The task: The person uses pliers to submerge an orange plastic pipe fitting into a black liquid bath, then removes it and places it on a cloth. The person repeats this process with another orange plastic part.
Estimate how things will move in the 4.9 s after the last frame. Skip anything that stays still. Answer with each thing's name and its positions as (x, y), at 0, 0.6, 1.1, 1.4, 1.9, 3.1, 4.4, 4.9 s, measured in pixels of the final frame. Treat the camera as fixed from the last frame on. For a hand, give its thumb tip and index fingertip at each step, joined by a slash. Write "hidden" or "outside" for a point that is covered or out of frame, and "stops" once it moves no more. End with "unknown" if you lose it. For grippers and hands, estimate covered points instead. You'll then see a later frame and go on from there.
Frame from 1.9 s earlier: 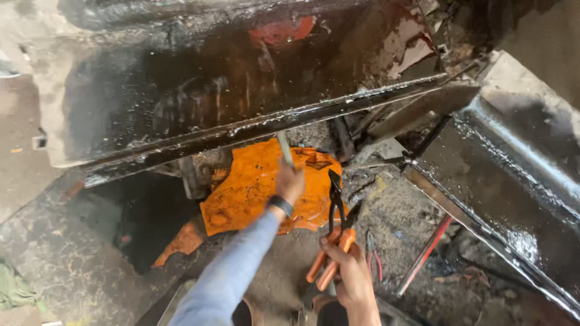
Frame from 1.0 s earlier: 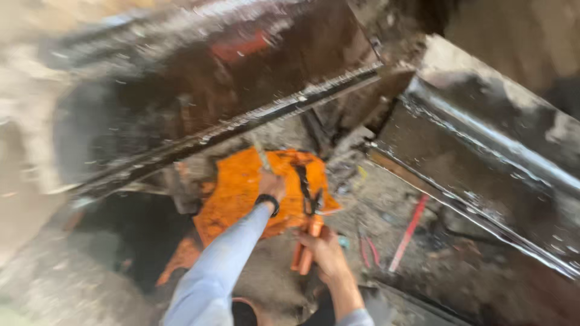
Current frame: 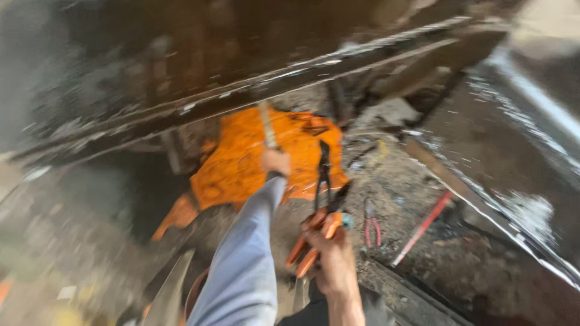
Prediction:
orange-handled pliers: (322, 232) (312, 230) (317, 233) (347, 222) (345, 304) (263, 253) outside outside
long black metal tongs: (324, 177) (322, 194) (326, 184) (340, 206) (374, 259) (346, 242) outside outside
grey metal lever rod: (267, 125) (240, 118) (255, 127) (265, 90) (221, 184) (221, 184) hidden hidden
left hand: (283, 147)/(275, 144) (256, 133)/(255, 135) (262, 152)/(257, 158) (279, 175)/(272, 180) (315, 246)/(323, 244) (271, 255)/(274, 257) outside outside
right hand: (308, 228)/(311, 222) (302, 226)/(304, 224) (301, 239)/(304, 235) (332, 232)/(338, 221) (345, 287)/(335, 290) (319, 279)/(317, 276) outside outside

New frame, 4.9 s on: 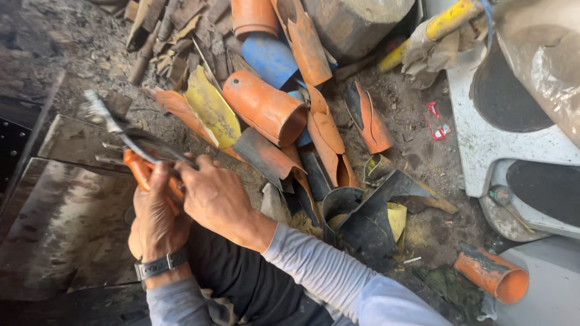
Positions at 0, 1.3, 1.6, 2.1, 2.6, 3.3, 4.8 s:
orange-handled pliers: (145, 172) (157, 167) (156, 163) (144, 185) (3, 310) outside outside
long black metal tongs: (134, 138) (168, 158) (169, 152) (156, 179) (6, 289) outside outside
long broken orange pipe piece: (327, 136) (337, 133) (357, 101) (301, 92) (178, 165) outside outside
left hand: (162, 165)/(171, 158) (184, 169)/(184, 165) (186, 169)/(186, 162) (173, 185)/(177, 180) (39, 291)/(58, 267) outside outside
right hand: (187, 186)/(184, 169) (335, 162)/(339, 157) (364, 126)/(365, 124) (304, 129)/(305, 117) (234, 155)/(228, 142) outside outside

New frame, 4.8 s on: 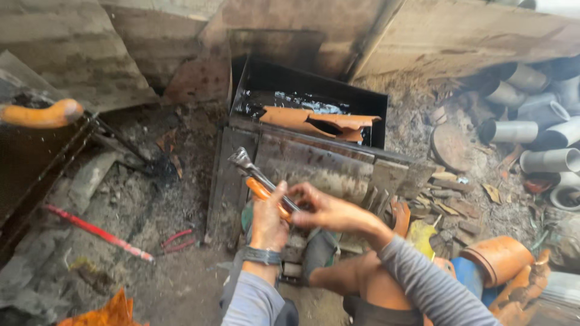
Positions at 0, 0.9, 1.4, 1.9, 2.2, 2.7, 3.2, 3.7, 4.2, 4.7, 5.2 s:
orange-handled pliers: (263, 192) (287, 186) (283, 188) (279, 186) (276, 186) (277, 184) (276, 188) (274, 184) (293, 179) (219, 213) (149, 246)
long black metal tongs: (261, 178) (365, 147) (343, 153) (327, 146) (323, 137) (331, 124) (320, 141) (325, 134) (310, 138) (292, 143) (270, 149)
long broken orange pipe piece: (317, 123) (317, 123) (317, 123) (297, 126) (295, 127) (298, 114) (298, 126) (285, 128) (274, 117) stops
left hand: (283, 188)/(278, 189) (299, 189)/(294, 180) (297, 191)/(293, 183) (293, 190)/(289, 183) (291, 189)/(287, 182) (291, 188)/(286, 179) (291, 190)/(289, 183) (291, 189)/(287, 183) (312, 186)/(306, 185) (314, 198)/(314, 198) (166, 244)/(165, 247)
right hand: (298, 218)/(292, 197) (373, 156)/(370, 156) (353, 163)/(349, 162) (330, 147)/(329, 150) (327, 144)/(326, 143) (333, 135)/(333, 133) (322, 151)/(322, 149) (332, 146)/(329, 147) (321, 150)/(321, 149) (302, 188)/(300, 184) (276, 175)/(275, 167)

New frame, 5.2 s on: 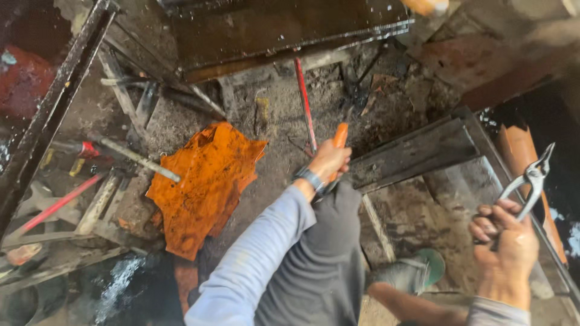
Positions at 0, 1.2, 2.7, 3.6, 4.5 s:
orange-handled pliers: (340, 138) hidden (304, 110) (324, 138) (308, 131)
long black metal tongs: (531, 184) (495, 165) (405, 165) (338, 138) (319, 127)
machete with wooden handle: (423, 5) (423, 5) (423, 5) outside (372, 139)
left hand: (350, 149)/(346, 150) (304, 90)/(303, 91) (306, 88)/(303, 93) (350, 136)/(346, 142) (333, 123)/(329, 130)
right hand: (500, 207)/(509, 201) (479, 202)/(480, 199) (399, 200)/(400, 193) (399, 10)/outside (400, 210)/(403, 199)

